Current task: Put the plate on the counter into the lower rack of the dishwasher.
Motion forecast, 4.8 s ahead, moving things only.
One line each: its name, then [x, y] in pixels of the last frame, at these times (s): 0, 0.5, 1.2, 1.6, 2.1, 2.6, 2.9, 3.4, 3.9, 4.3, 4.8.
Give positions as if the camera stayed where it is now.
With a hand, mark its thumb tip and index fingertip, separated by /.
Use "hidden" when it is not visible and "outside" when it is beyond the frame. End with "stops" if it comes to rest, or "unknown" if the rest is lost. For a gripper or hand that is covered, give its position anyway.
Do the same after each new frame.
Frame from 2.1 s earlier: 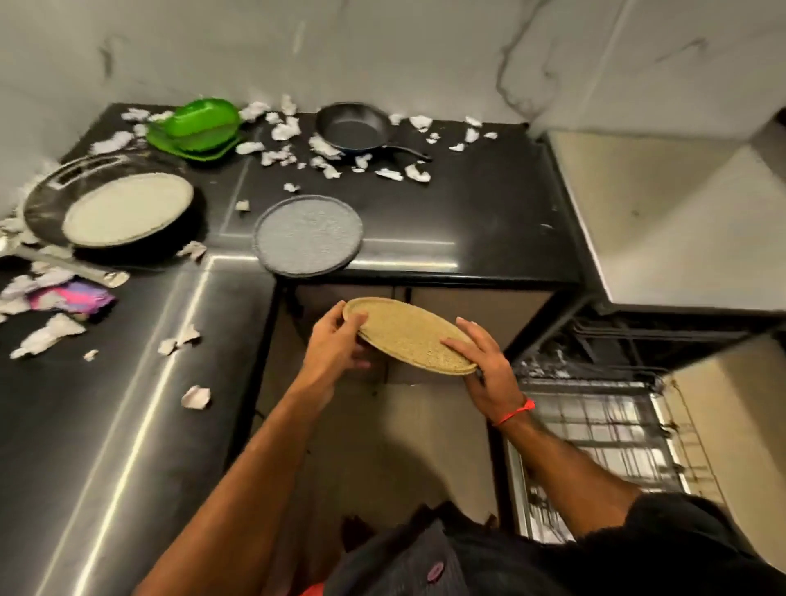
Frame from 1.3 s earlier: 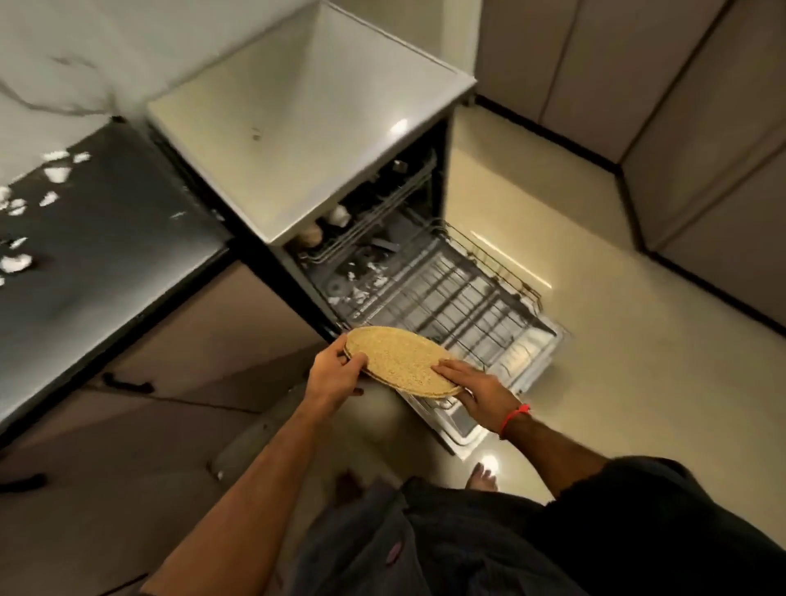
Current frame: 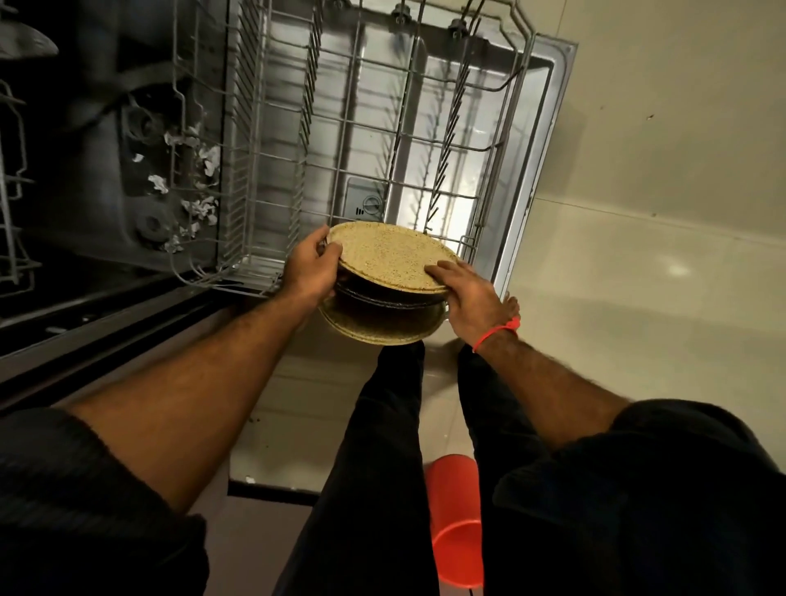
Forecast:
left hand: [334, 243]/[326, 225] [346, 247]/[332, 231] [303, 448]/[289, 408] outside outside outside outside outside outside unknown
right hand: [451, 288]/[428, 264] [442, 281]/[429, 255] [439, 373]/[395, 355] outside outside outside outside outside outside outside outside

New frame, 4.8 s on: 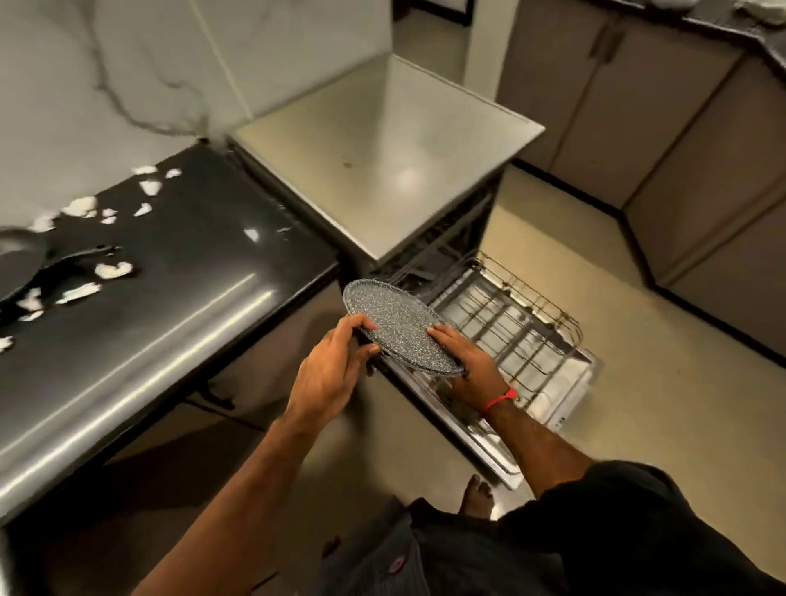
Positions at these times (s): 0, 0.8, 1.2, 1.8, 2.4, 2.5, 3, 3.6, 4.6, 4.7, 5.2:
grey speckled plate: [403, 327] [450, 320] [430, 327] [423, 325] [428, 323] [429, 324] [449, 322] stops
grey speckled plate: [478, 383] [478, 383] [478, 383] [478, 383] [478, 383] [478, 383] [478, 383] [478, 383] [462, 360] [452, 348] [429, 324]
left hand: [381, 347]/[379, 330] [423, 317]/[416, 302] [407, 319]/[401, 310] [406, 330]/[395, 317] [410, 334]/[399, 321] [411, 337]/[399, 323] [422, 356]/[414, 339] [456, 373]/[452, 366] [454, 348]/[447, 350] [445, 336]/[434, 332] [413, 316]/[401, 314]
right hand: [454, 374]/[436, 330] [462, 367]/[450, 348] [435, 374]/[429, 349] [426, 368]/[420, 352] [429, 367]/[425, 353] [428, 370]/[424, 354] [450, 372]/[442, 357] [498, 395]/[496, 376] [471, 389]/[472, 378] [462, 376]/[463, 369] [442, 356]/[439, 341]

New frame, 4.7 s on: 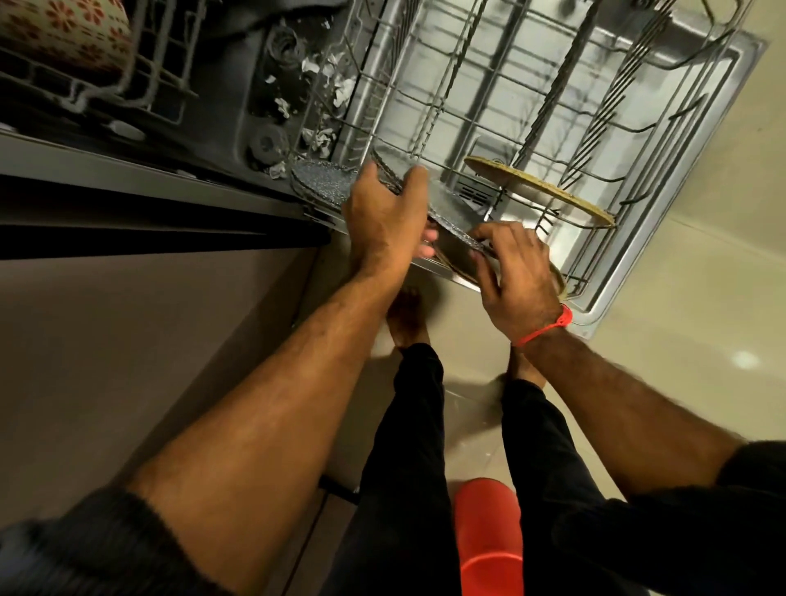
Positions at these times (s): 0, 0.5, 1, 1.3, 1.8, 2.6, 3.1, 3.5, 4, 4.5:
tan speckled plate: [540, 193] [540, 193] [540, 193] [540, 193] [464, 141] [406, 130] [387, 131] stops
grey speckled plate: [436, 205] [354, 162] [392, 142] stops
tan speckled plate: [461, 258] [461, 258] [461, 258] [461, 258] [461, 258] [461, 258] [502, 256] [540, 167] [401, 82] [388, 68]
left hand: [409, 171]/[381, 162] [314, 143]/[290, 146] [374, 152]/[340, 123] [488, 191]/[516, 135] [416, 115]/[431, 103] [340, 123]/[364, 78] [446, 286]/[481, 248] [507, 153]/[515, 142] [325, 76]/[360, 59] [311, 59]/[346, 43]
right hand: [479, 253]/[476, 234] [419, 214]/[402, 177] [516, 229]/[506, 168] [589, 232]/[596, 188] [513, 179]/[506, 159] [482, 190]/[483, 151] [484, 296]/[476, 258] [551, 184]/[551, 162] [454, 121]/[443, 104] [456, 107]/[451, 82]

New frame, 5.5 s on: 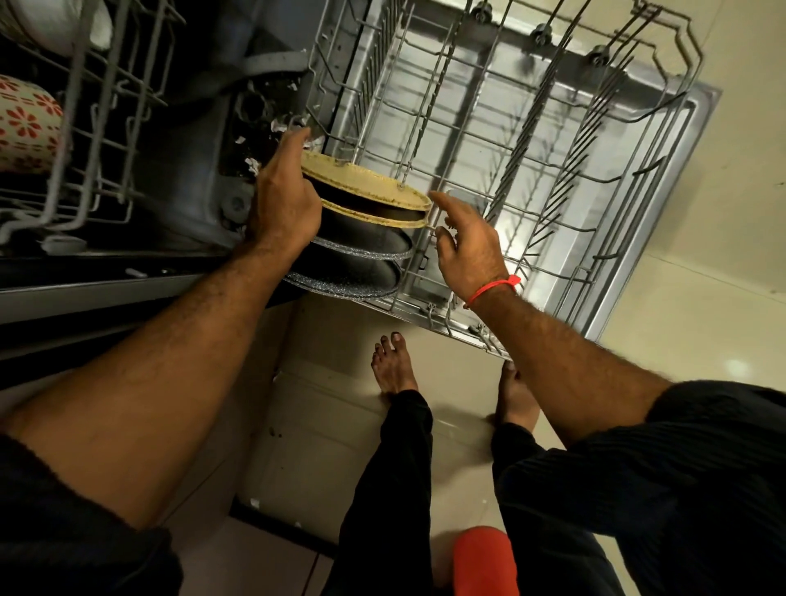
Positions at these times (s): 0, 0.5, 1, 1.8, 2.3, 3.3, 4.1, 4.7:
left hand: [286, 183]/[301, 127] [310, 341]/[303, 275] unknown
right hand: [444, 235]/[438, 196] [445, 317]/[413, 273] unknown

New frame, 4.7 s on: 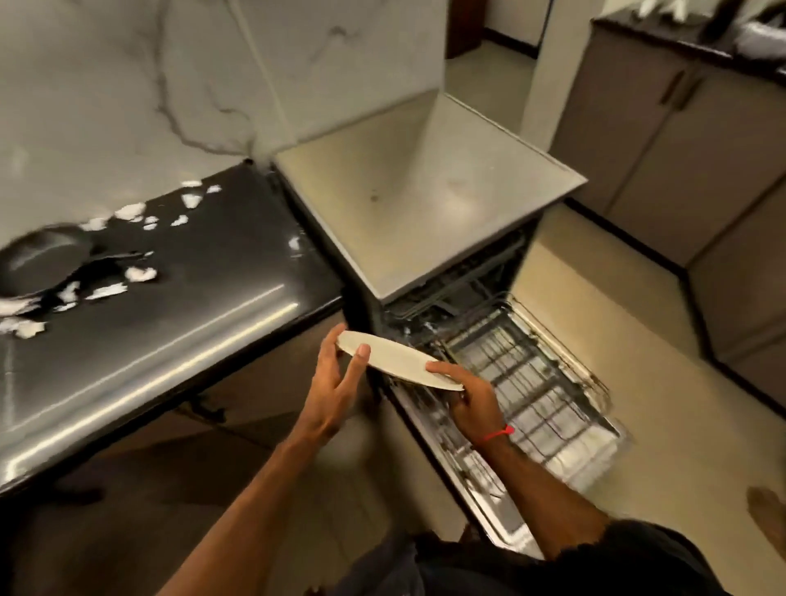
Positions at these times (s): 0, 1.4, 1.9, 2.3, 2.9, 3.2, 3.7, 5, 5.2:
small off-white plate: [400, 360] [460, 345] [460, 349] [454, 348] [454, 348] [454, 348] [454, 348] [467, 360] [469, 358]
left hand: [367, 345]/[346, 327] [448, 322]/[440, 317] [450, 329]/[439, 321] [449, 347]/[441, 339] [332, 365]/[327, 357] [279, 386]/[276, 374] [374, 351]/[375, 341] [452, 344]/[445, 341] [457, 344]/[449, 338]
right hand: [446, 382]/[430, 368] [474, 371]/[470, 362] [475, 382]/[473, 369] [487, 378]/[478, 364] [394, 363]/[374, 356] [328, 370]/[305, 365] [430, 358]/[412, 349] [481, 383]/[487, 377] [480, 380]/[488, 376]

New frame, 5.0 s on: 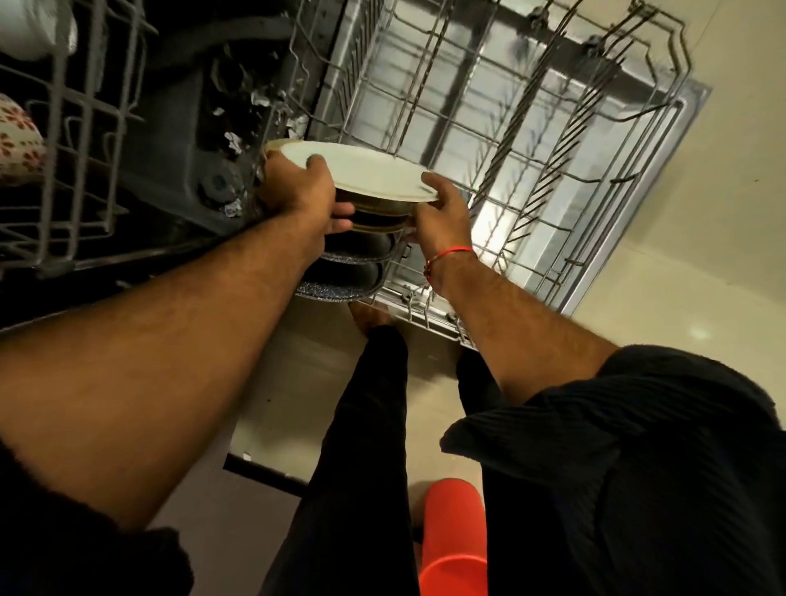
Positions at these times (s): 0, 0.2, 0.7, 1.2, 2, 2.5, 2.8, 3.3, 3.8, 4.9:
left hand: [303, 159]/[289, 153] [313, 149]/[292, 139] [296, 126]/[289, 144] [300, 145]/[273, 124] unknown
right hand: [412, 208]/[418, 177] [409, 201]/[419, 171] [379, 195]/[398, 162] [404, 212]/[417, 169] unknown

